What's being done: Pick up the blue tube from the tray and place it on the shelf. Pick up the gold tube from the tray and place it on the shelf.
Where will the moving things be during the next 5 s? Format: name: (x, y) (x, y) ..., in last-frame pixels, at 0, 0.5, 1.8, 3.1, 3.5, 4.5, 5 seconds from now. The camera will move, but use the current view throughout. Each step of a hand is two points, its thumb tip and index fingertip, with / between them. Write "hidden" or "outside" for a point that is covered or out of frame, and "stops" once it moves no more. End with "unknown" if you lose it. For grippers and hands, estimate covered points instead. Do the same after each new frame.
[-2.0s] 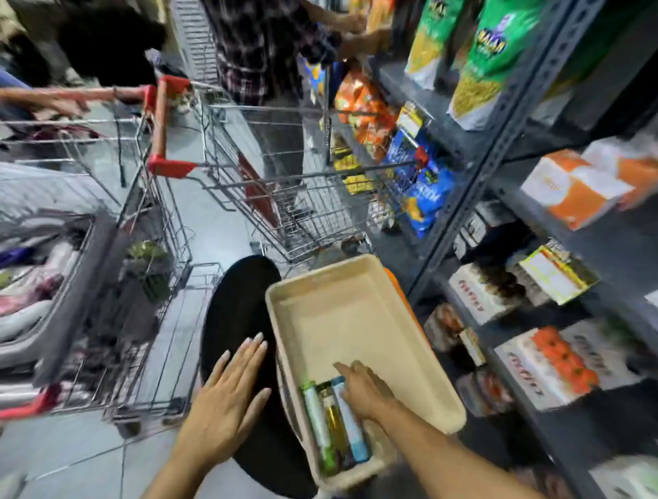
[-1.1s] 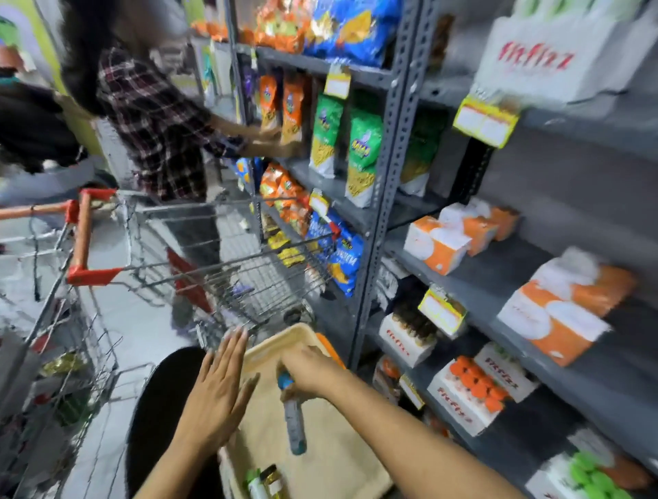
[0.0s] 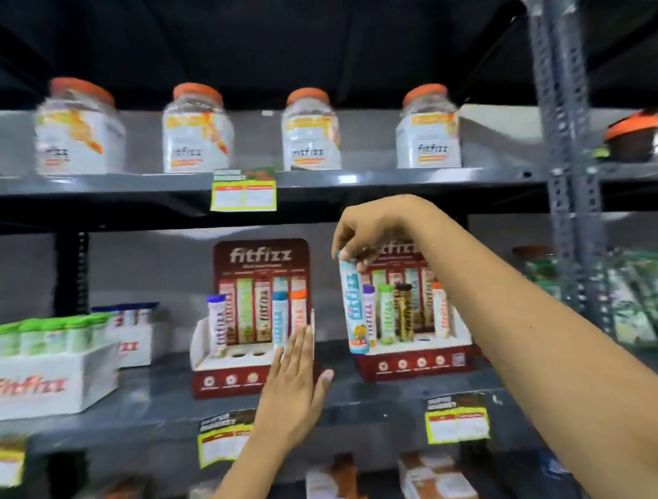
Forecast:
blue fitfizz tube: (354, 303) (427, 293) (424, 309) stops
gold fitfizz tube: hidden hidden hidden hidden hidden outside (227, 323)
left hand: (328, 367)/(308, 326) (373, 382)/(342, 355) (366, 388)/(349, 358) unknown
right hand: (344, 254)/(340, 258) (407, 258)/(416, 259) (401, 269)/(400, 263) unknown

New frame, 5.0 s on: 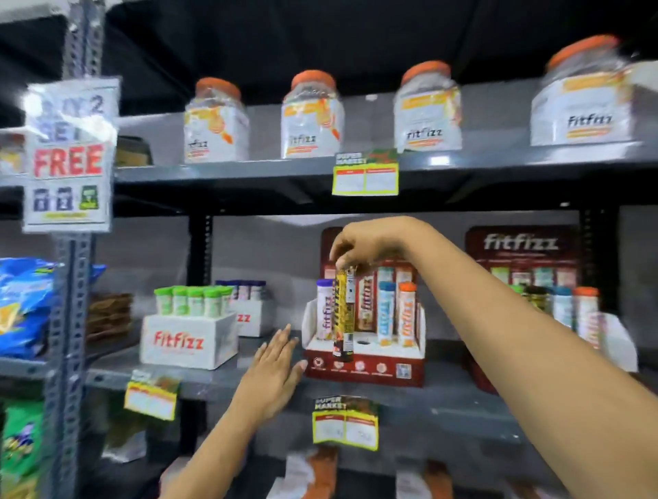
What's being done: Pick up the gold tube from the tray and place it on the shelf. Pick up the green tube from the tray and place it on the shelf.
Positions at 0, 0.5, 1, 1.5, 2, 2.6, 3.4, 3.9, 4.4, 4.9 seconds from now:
gold fitfizz tube: (344, 309) (361, 297) (364, 305) (362, 306) (361, 306) (363, 311) stops
left hand: (304, 359)/(296, 333) (317, 372)/(302, 363) (318, 373)/(302, 355) (319, 374)/(303, 356) (319, 374)/(302, 356) (320, 374)/(303, 356) outside unknown
right hand: (338, 262)/(335, 263) (357, 262)/(354, 264) (355, 272)/(357, 269) (359, 271)/(360, 267) (356, 273)/(353, 268) (357, 285)/(359, 282) outside outside unknown

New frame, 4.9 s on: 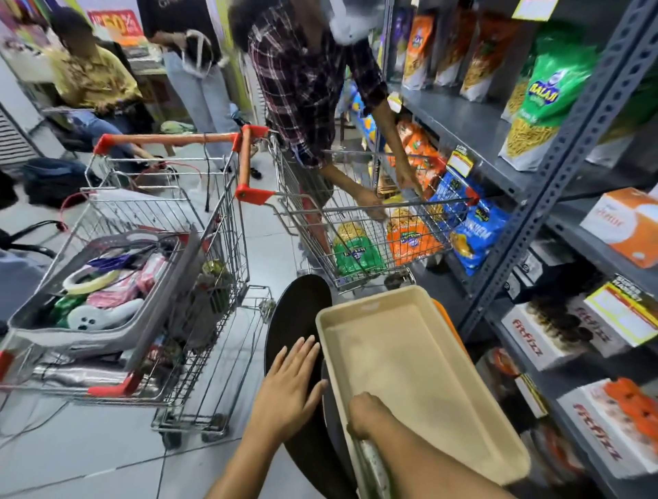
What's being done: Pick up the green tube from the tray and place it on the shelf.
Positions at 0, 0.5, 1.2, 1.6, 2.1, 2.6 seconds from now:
green fitfizz tube: (374, 463) (395, 351) outside hidden hidden hidden
left hand: (326, 376)/(317, 339) (377, 296)/(366, 261) outside unknown
right hand: (353, 426)/(358, 414) (412, 345)/(407, 331) unknown

